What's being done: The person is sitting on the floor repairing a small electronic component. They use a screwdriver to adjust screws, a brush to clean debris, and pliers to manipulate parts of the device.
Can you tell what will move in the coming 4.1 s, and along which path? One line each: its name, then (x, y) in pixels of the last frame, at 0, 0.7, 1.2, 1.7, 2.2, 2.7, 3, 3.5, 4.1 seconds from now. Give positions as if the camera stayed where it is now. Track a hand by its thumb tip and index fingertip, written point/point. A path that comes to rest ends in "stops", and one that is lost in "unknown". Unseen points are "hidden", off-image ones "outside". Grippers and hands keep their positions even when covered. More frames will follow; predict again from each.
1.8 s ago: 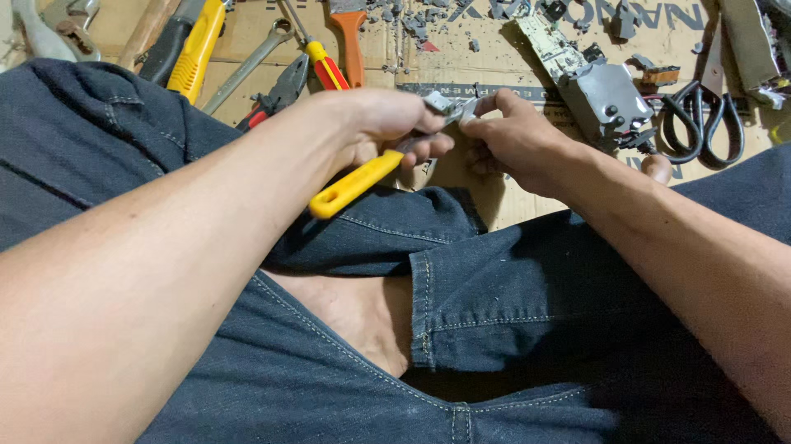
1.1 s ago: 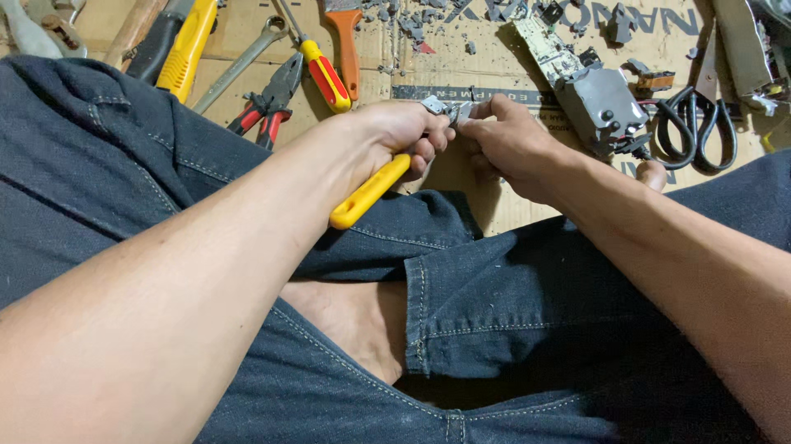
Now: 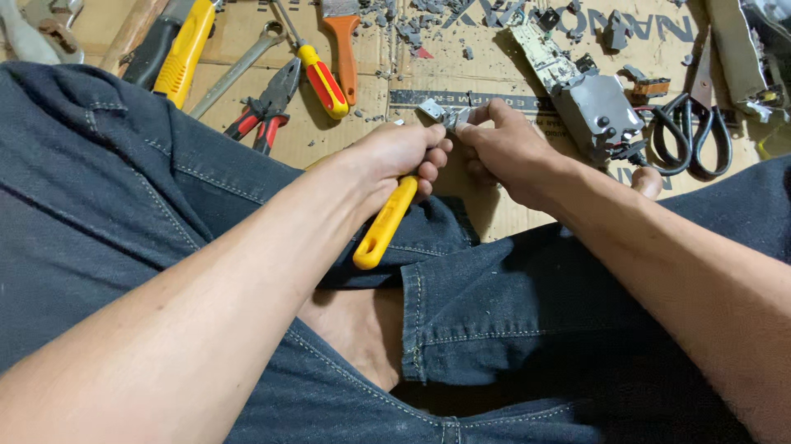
yellow-handled metal file: (405, 191) (399, 199) (404, 196) (406, 184) (408, 199) (401, 198) (409, 195) (364, 260) hidden
left hand: (437, 123)/(450, 146) (439, 137)/(449, 160) (439, 136)/(449, 165) (438, 136)/(450, 153) (447, 137)/(450, 171) (445, 134)/(449, 165) (443, 143)/(454, 159) (431, 135)/(428, 154) (434, 138)/(421, 158)

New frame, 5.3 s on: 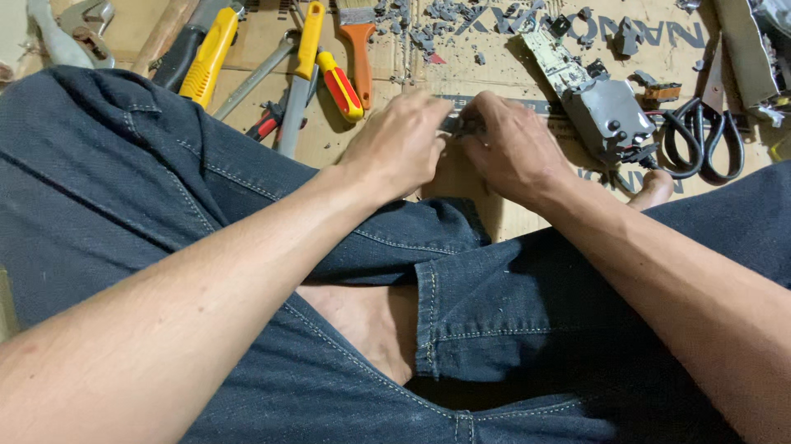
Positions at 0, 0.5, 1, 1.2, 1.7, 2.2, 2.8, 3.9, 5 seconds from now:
small metal bracket component: (455, 125) (442, 130) (446, 124) (453, 133) (450, 121) (451, 119) (437, 133) stops
small amber-handled screwdriver: (358, 157) (358, 157) (358, 157) (358, 157) (358, 157) (358, 157) (358, 157) (358, 157) (420, 147)
left hand: (435, 146)/(446, 122) (429, 122)/(432, 122) (420, 118)/(423, 116) (431, 108)/(430, 102) (437, 127)/(448, 121) (446, 124)/(450, 120) (443, 120)/(446, 134) outside (410, 163)/(422, 172)
right hand: (471, 144)/(468, 124) (455, 131)/(459, 128) (483, 109)/(486, 110) (467, 116)/(482, 85) (446, 126)/(458, 115) (441, 124)/(454, 120) (436, 122)/(445, 118) (435, 135)/(447, 116) (452, 158)/(465, 143)

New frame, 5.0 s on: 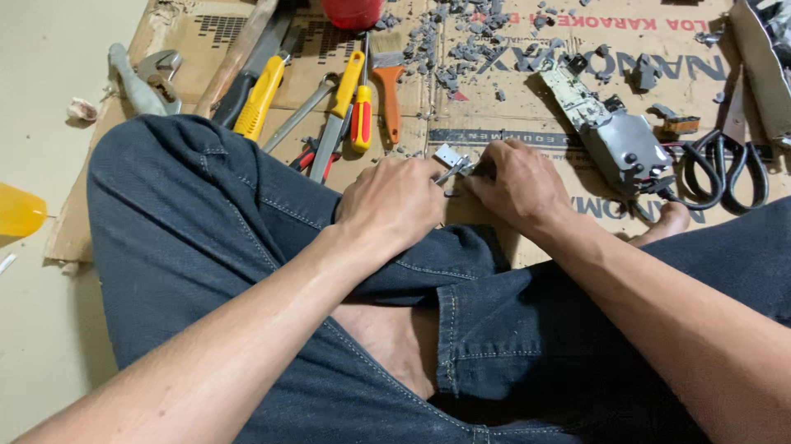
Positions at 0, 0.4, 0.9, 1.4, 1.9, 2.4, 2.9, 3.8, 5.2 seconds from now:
left hand: (432, 197)/(443, 204) (431, 191)/(437, 194) (433, 191)/(438, 193) (423, 173)/(439, 166) (425, 171)/(443, 173) (438, 178)/(454, 180) (427, 197)/(440, 192) (366, 145)/(361, 145) (422, 192)/(427, 194)
right hand: (472, 188)/(485, 173) (472, 189)/(486, 172) (469, 184)/(482, 169) (469, 183)/(480, 170) (467, 187)/(483, 171) (470, 183)/(479, 169) (471, 182)/(480, 166) (514, 145)/(511, 163) (470, 192)/(482, 176)

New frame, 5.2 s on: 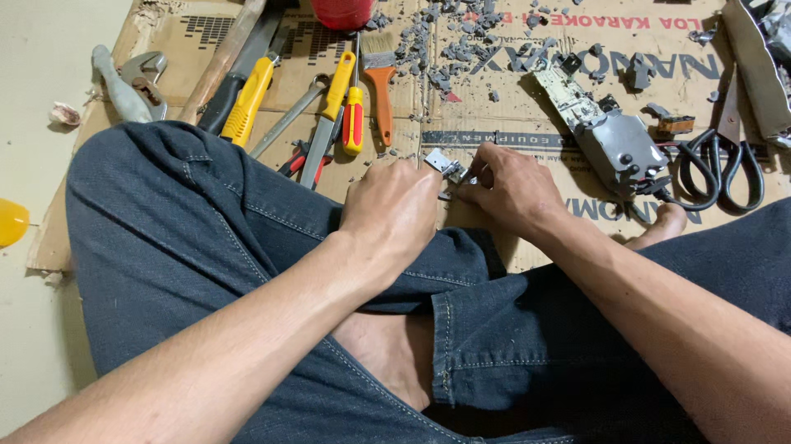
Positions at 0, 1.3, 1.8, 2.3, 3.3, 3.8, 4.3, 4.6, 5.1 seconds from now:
small metal bracket component: (456, 173) (461, 165) (458, 145) (458, 151) (458, 149) (458, 149) (458, 149) (454, 156) (452, 157)
small amber-handled screwdriver: (444, 176) (444, 178) (419, 155) (439, 171) (448, 167) (443, 163) (443, 166) (443, 167) (449, 168)
left hand: (414, 195)/(420, 198) (425, 196)/(435, 196) (425, 167)/(436, 165) (429, 184)/(443, 190) (442, 182)/(439, 186) (427, 177)/(438, 180) (448, 160)/(443, 168) (427, 175)/(444, 171) (432, 176)/(451, 174)
right hand: (463, 194)/(475, 178) (463, 184)/(480, 173) (476, 165)/(475, 138) (471, 168)/(476, 156) (472, 171)/(477, 158) (473, 172)/(477, 160) stops

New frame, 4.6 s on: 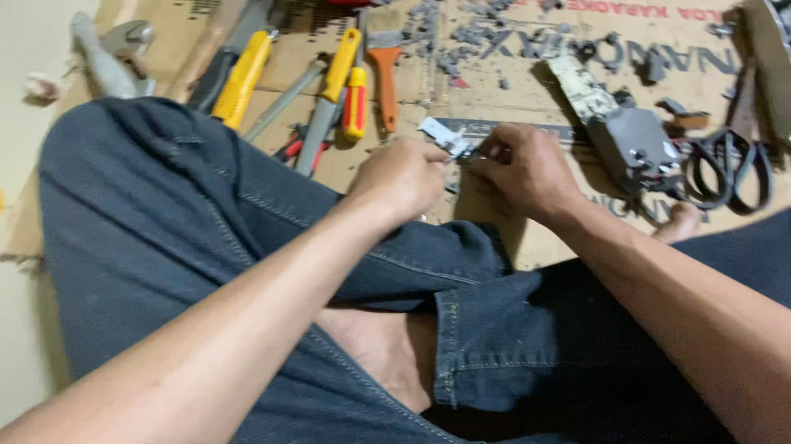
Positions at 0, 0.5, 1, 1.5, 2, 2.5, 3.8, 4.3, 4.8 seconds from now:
small metal bracket component: (459, 146) (457, 146) (461, 139) (458, 150) (457, 153) (458, 154) (453, 148) (480, 139) (498, 126)
small amber-handled screwdriver: (450, 158) (454, 151) (452, 148) (460, 145) (468, 155) (467, 156) (461, 155) (409, 150) (398, 129)
left hand: (433, 166)/(450, 162) (438, 167)/(457, 166) (447, 165)/(463, 174) (436, 160)/(450, 158) (442, 167)/(452, 159) (448, 171)/(461, 169) (444, 164)/(457, 163) (399, 162)/(401, 168) (386, 145)/(380, 143)
right hand: (477, 169)/(482, 154) (475, 168)/(480, 152) (477, 165)/(482, 152) (477, 169)/(477, 152) (472, 168)/(473, 151) (469, 167)/(471, 151) (469, 163)/(472, 149) (496, 158)/(508, 151) (485, 145)/(500, 139)

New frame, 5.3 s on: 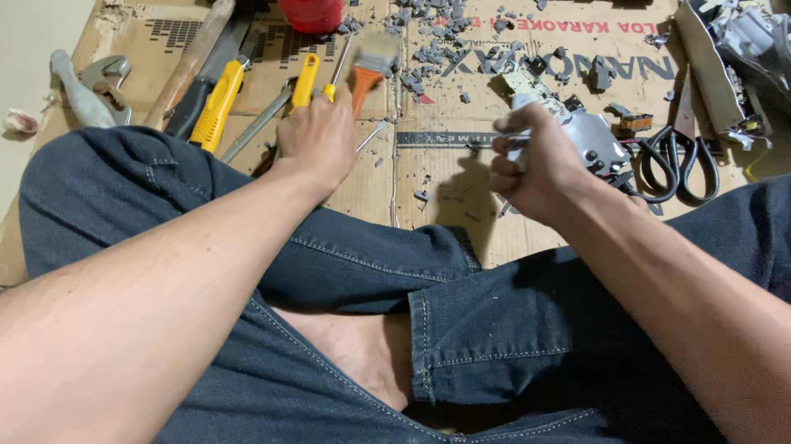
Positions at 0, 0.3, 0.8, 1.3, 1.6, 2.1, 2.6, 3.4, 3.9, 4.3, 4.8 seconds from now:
small metal bracket component: (515, 133) (516, 144) (522, 153) (528, 157) (526, 157) (522, 153) (536, 170) (545, 167) (504, 144) (505, 129) (495, 127)
orange-handled paintbrush: (366, 78) (385, 101) (424, 118) (413, 99) (393, 137) (440, 133) (433, 110) (490, 134) (425, 145) (415, 140) (426, 144)
left hand: (341, 131)/(340, 123) (348, 137)/(333, 130) (365, 112)/(372, 141) (398, 106)/(399, 103) (377, 139)/(373, 142) (414, 138)/(409, 129) (436, 116)/(420, 118) (465, 139)/(448, 135) (403, 145)/(398, 137) (379, 130)/(390, 129) (378, 133)/(397, 129)
right hand: (506, 122)/(503, 129) (545, 110)/(497, 137) (555, 117)/(508, 138) (562, 116)/(518, 140) (557, 119)/(518, 144) (557, 119)/(512, 144) (560, 156)/(529, 158) (567, 155)/(543, 150) (519, 131)/(479, 127) (525, 112)/(488, 114) (512, 112)/(482, 123)

